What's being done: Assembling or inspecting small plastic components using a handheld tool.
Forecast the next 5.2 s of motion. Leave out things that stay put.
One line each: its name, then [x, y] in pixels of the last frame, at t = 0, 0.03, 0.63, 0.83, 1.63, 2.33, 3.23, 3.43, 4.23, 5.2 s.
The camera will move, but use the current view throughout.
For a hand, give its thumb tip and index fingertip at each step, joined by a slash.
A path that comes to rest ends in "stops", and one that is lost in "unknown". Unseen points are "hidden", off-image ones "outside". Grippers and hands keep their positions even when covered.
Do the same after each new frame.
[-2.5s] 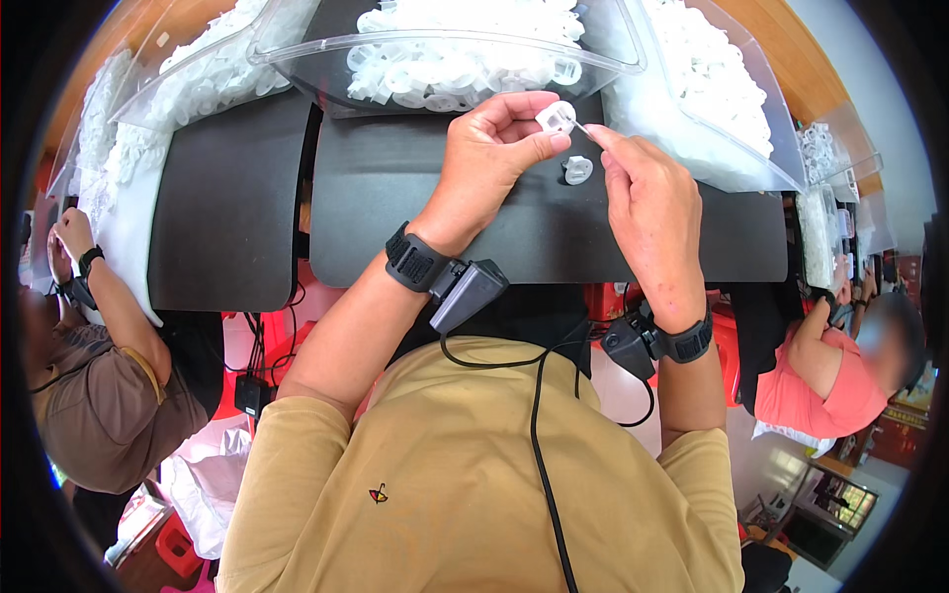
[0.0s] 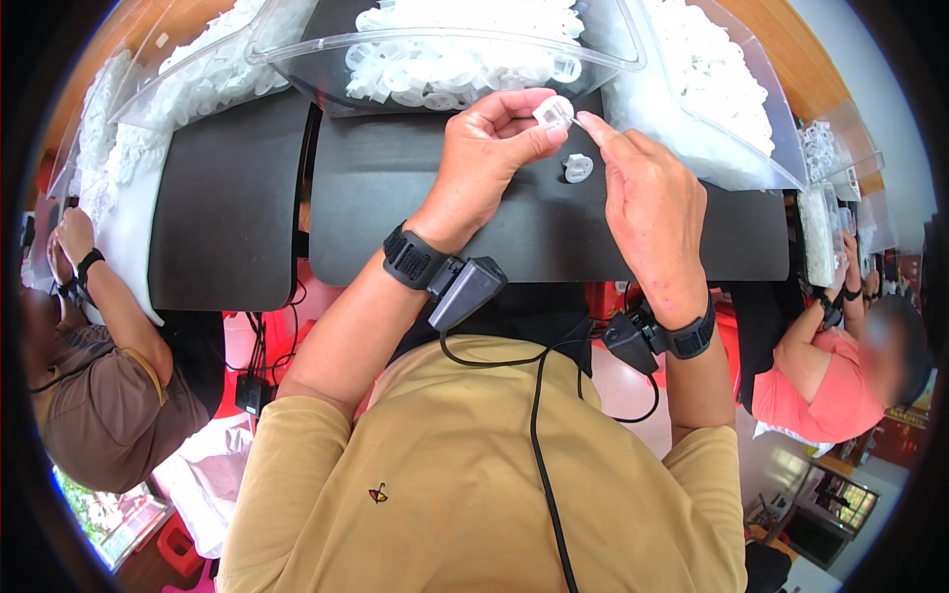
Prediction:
thin metal hand tool: [578, 123] [579, 123] [573, 134] [593, 135] [615, 112] [594, 146] [590, 147] [589, 147] [590, 149] [591, 161]
round white plastic cap: hidden hidden [555, 131] [563, 131] [578, 139] [573, 124] hidden hidden [570, 128] [581, 151]
right hand: [619, 161]/[593, 124] [618, 161]/[592, 124] [615, 158]/[613, 153] [637, 165]/[633, 154] [591, 142]/[588, 138] [619, 175]/[608, 148] [622, 185]/[604, 145] [621, 185]/[604, 144] [622, 189]/[605, 152] [631, 189]/[619, 167]

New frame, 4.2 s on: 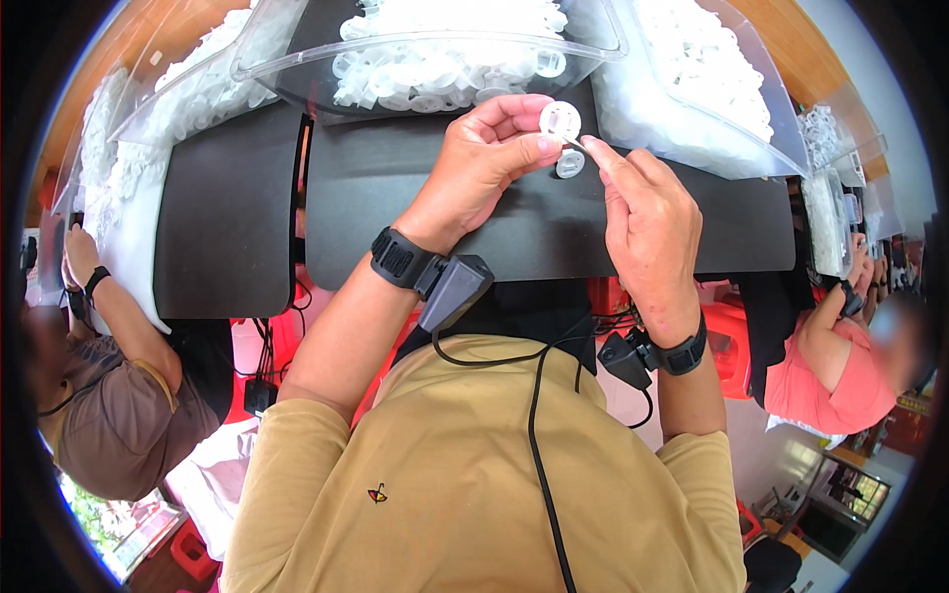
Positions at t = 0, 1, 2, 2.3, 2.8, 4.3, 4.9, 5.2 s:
thin metal hand tool: [580, 144] [582, 155] [625, 135] [603, 146] outside [614, 119] stops
round white plastic cap: [559, 123] [571, 146] [566, 134] [569, 143] hidden hidden hidden hidden
round white plastic cap: [569, 163] [569, 163] [569, 163] [569, 163] [569, 163] [568, 144] [567, 137] [574, 144]
left hand: [549, 141]/[548, 104] [562, 163]/[564, 123] [561, 152]/[564, 109] [565, 161]/[568, 118] [559, 145]/[559, 100] [554, 144]/[562, 116] [542, 127]/[555, 116] [556, 136]/[564, 126]
right hand: [616, 183]/[595, 145] [624, 182]/[610, 160] [626, 161]/[625, 118] [586, 155]/[588, 122] outside [590, 138]/[581, 133] [577, 144]/[576, 120] [571, 138]/[579, 136]

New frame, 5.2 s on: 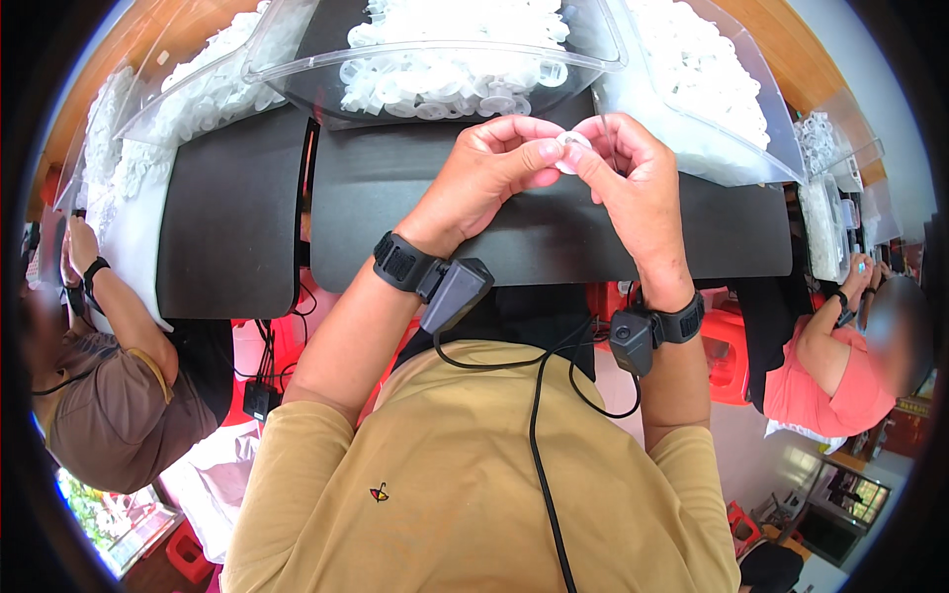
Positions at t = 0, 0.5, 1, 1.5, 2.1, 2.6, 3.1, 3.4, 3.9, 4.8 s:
thin metal hand tool: [607, 130] [608, 140] [605, 133] [581, 137] [579, 140] [577, 144] [583, 143] [597, 142] [575, 153] [601, 128]
round white plastic cap: [572, 151] [561, 139] [558, 132] [558, 135] [560, 135] [566, 143] [565, 146] [565, 139] stops
left hand: [555, 144]/[563, 134] [547, 136]/[558, 117] [552, 143]/[556, 111] [550, 142]/[557, 114] [552, 144]/[560, 115] [559, 155]/[566, 124] [562, 160]/[565, 131] [556, 147]/[563, 118] stops
right hand: [570, 145]/[577, 143] [580, 142]/[576, 153] [606, 145]/[600, 140] [610, 176]/[593, 135] [611, 178]/[590, 139] [616, 177]/[592, 142] [634, 165]/[605, 147] [629, 172]/[607, 144] [610, 177]/[592, 153] [614, 151]/[606, 132]

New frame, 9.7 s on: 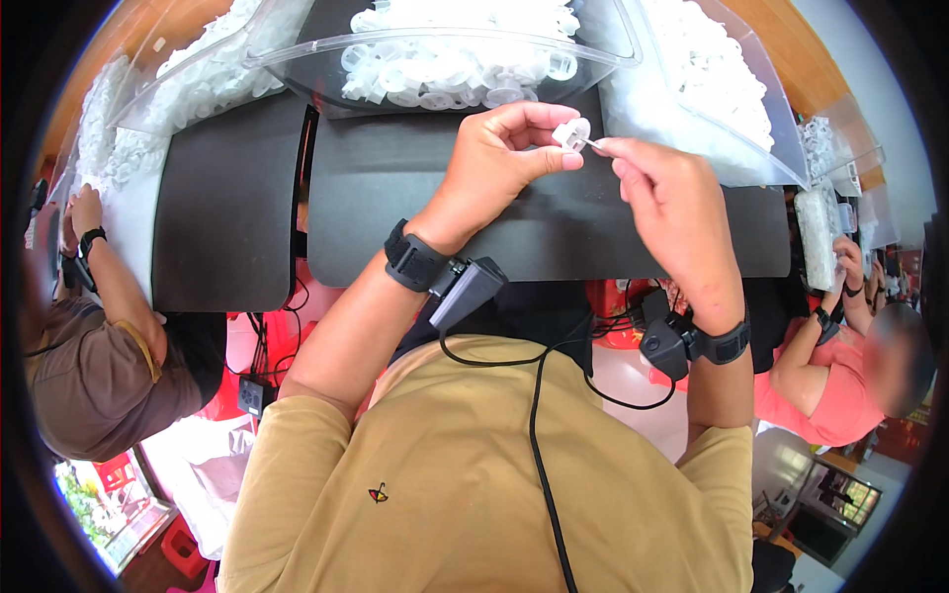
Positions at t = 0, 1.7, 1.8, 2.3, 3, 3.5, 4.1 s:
thin metal hand tool: [592, 144] [695, 67] [676, 71] [752, 53] [602, 146] [604, 141] [591, 148]
round white plastic cap: hidden hidden hidden hidden [577, 170] [575, 156] [568, 149]
left hand: [573, 160]/[573, 118] [549, 138]/[567, 127] [540, 134]/[559, 123] [563, 146]/[576, 128] [565, 174]/[573, 159] [568, 168]/[571, 146] [561, 154]/[564, 138]
right hand: [625, 170]/[608, 146] [689, 73]/[674, 45] [675, 86]/[653, 58] [743, 72]/[748, 81] [593, 168]/[589, 179] [585, 155]/[581, 163] [605, 158]/[585, 143]

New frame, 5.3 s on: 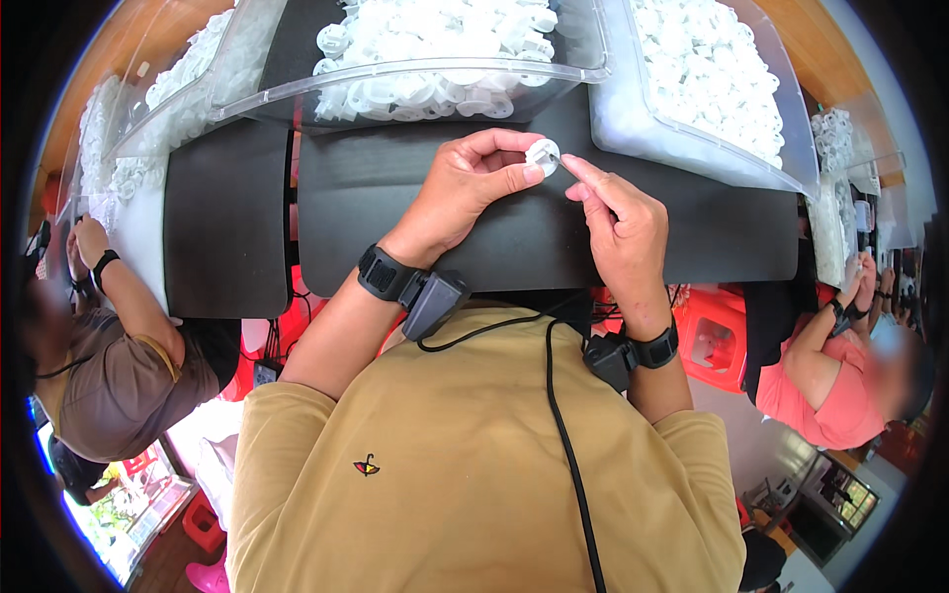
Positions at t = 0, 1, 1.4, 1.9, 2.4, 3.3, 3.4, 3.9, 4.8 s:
thin metal hand tool: [562, 160] [573, 171] [576, 174] [579, 176] [577, 176] [560, 182] [565, 185] [566, 165] [575, 160]
round white plastic cap: [543, 157] [545, 157] [546, 157] [547, 158] [547, 160] [553, 178] [555, 179] [550, 165] [546, 153]
left hand: [538, 171]/[542, 142] [535, 168]/[544, 139] [539, 174]/[547, 141] [539, 174]/[547, 141] [538, 176]/[547, 143] [546, 195]/[557, 169] [549, 198]/[560, 168] [546, 183]/[552, 154] [534, 159]/[542, 132]
right hand: [592, 190]/[570, 159] [600, 193]/[580, 165] [597, 191]/[576, 163] [600, 193]/[580, 165] [598, 193]/[578, 167] [604, 205]/[578, 179] [613, 204]/[586, 182] [606, 192]/[586, 171] [604, 186]/[585, 159]

